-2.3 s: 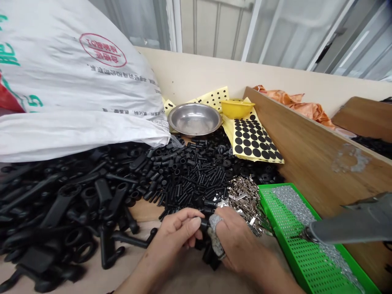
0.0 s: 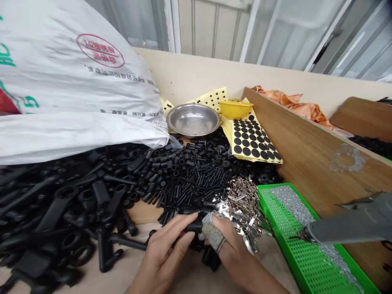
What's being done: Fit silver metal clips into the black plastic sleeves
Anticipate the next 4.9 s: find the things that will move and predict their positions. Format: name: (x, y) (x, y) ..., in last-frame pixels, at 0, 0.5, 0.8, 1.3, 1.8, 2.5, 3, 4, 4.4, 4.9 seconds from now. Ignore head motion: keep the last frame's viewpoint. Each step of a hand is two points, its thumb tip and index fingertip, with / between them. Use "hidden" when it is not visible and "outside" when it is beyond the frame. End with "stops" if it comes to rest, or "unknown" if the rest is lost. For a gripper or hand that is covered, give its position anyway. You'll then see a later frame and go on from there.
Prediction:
black plastic sleeve: (195, 228) (197, 232) (194, 231) (194, 230) (195, 230) (193, 227) (196, 233) (191, 209) hidden hidden
left hand: (190, 234)/(200, 218) (190, 237)/(201, 228) (190, 235)/(199, 229) (192, 224)/(195, 225) (191, 234)/(197, 229) (190, 232)/(193, 225) (189, 237)/(199, 230) (188, 214)/(190, 209) (177, 204)/(183, 202) (161, 182)/(166, 182)
right hand: (209, 231)/(204, 240) (211, 232)/(208, 244) (207, 237)/(206, 245) (212, 237)/(206, 243) (212, 239)/(211, 245) (210, 235)/(209, 244) (207, 228)/(208, 246) (210, 214)/(200, 210) (197, 186)/(191, 185) (203, 182)/(198, 183)

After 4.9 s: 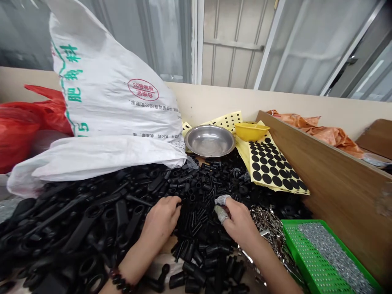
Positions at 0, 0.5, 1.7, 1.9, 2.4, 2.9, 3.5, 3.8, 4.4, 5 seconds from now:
black plastic sleeve: hidden (207, 230) (214, 258) (210, 260) (209, 252) (212, 257) (215, 261) (217, 269) hidden hidden
left hand: (179, 206)/(184, 206) (205, 226)/(208, 226) (208, 266)/(219, 256) (208, 264)/(217, 258) (207, 250)/(210, 247) (211, 262)/(218, 257) (214, 258)/(218, 258) (218, 264)/(219, 263) (204, 245)/(210, 229) (161, 228)/(169, 220)
right hand: (222, 211)/(217, 211) (221, 229)/(213, 230) (225, 262)/(218, 268) (232, 282)/(223, 259) (228, 269)/(216, 267) (229, 267)/(231, 287) (230, 282)/(224, 284) (234, 286)/(224, 287) (248, 251)/(244, 263) (222, 212)/(216, 213)

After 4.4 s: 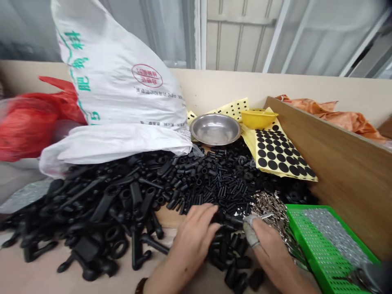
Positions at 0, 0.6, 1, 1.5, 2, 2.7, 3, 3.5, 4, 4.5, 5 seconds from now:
black plastic sleeve: hidden hidden (189, 207) (211, 216) (221, 230) (227, 238) (226, 237) (227, 239) (229, 243) (225, 237) (226, 239)
left hand: (209, 221)/(214, 208) (169, 207)/(176, 200) (187, 202)/(193, 202) (210, 209)/(214, 211) (221, 221)/(223, 225) (229, 241)/(235, 238) (228, 238)/(232, 235) (229, 241)/(233, 238) (227, 247)/(236, 242) (226, 237)/(228, 235) (226, 243)/(230, 238)
right hand: (249, 227)/(246, 237) (225, 194)/(220, 195) (214, 192)/(210, 192) (225, 212)/(230, 219) (238, 234)/(237, 243) (240, 240)/(241, 254) (249, 256)/(240, 257) (252, 261)/(244, 262) (247, 251)/(243, 259) (249, 261)/(235, 255) (245, 250)/(243, 261)

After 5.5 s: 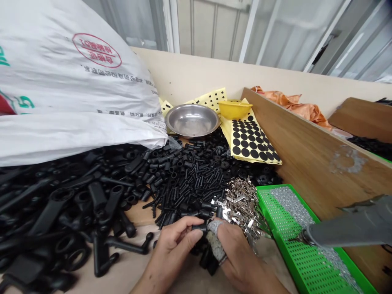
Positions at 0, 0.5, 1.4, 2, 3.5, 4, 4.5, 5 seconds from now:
black plastic sleeve: (200, 229) (200, 229) (201, 233) (203, 233) (207, 237) (201, 230) hidden hidden
left hand: (200, 231)/(203, 228) (201, 231)/(207, 227) (199, 236)/(205, 230) (199, 235)/(207, 231) (198, 242)/(208, 237) (194, 235)/(203, 229) (172, 210)/(177, 206) (132, 200)/(138, 201)
right hand: (222, 249)/(211, 247) (223, 244)/(213, 243) (221, 244)/(215, 251) (221, 241)/(216, 249) (215, 233)/(213, 248) (208, 222)/(207, 240) (229, 201)/(223, 195) (233, 205)/(224, 202)

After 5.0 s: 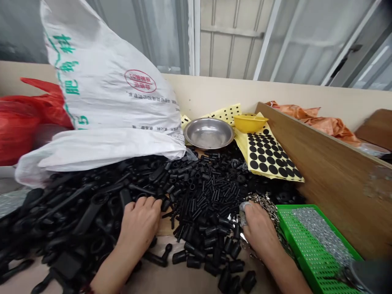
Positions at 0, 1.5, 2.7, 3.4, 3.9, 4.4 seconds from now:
black plastic sleeve: hidden (223, 243) (223, 251) (224, 254) (225, 232) hidden
left hand: (156, 208)/(160, 209) (225, 250)/(233, 243) (222, 255)/(232, 248) (223, 257)/(232, 251) (222, 235)/(229, 230) (175, 216)/(180, 213)
right hand: (252, 223)/(242, 218) (252, 263)/(238, 261) (248, 271)/(239, 273) (245, 272)/(236, 275) (241, 233)/(235, 238) (236, 215)/(225, 215)

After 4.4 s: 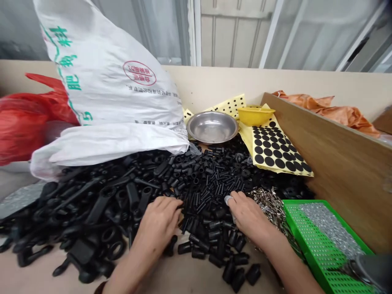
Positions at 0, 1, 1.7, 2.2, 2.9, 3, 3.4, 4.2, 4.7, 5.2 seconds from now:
black plastic sleeve: hidden (212, 214) (229, 230) (230, 238) (228, 239) (229, 240) (228, 240) (213, 229) hidden hidden
left hand: (179, 209)/(184, 206) (212, 212)/(212, 206) (228, 225)/(228, 226) (231, 238)/(230, 235) (230, 241)/(231, 237) (229, 242)/(232, 238) (229, 243)/(231, 241) (212, 235)/(217, 231) (161, 206)/(171, 203) (165, 208)/(173, 212)
right hand: (240, 209)/(229, 209) (239, 216)/(236, 211) (247, 241)/(243, 250) (250, 249)/(245, 259) (252, 263)/(246, 266) (255, 262)/(248, 263) (249, 261)/(243, 262) (244, 241)/(235, 247) (199, 212)/(193, 213) (178, 210)/(176, 206)

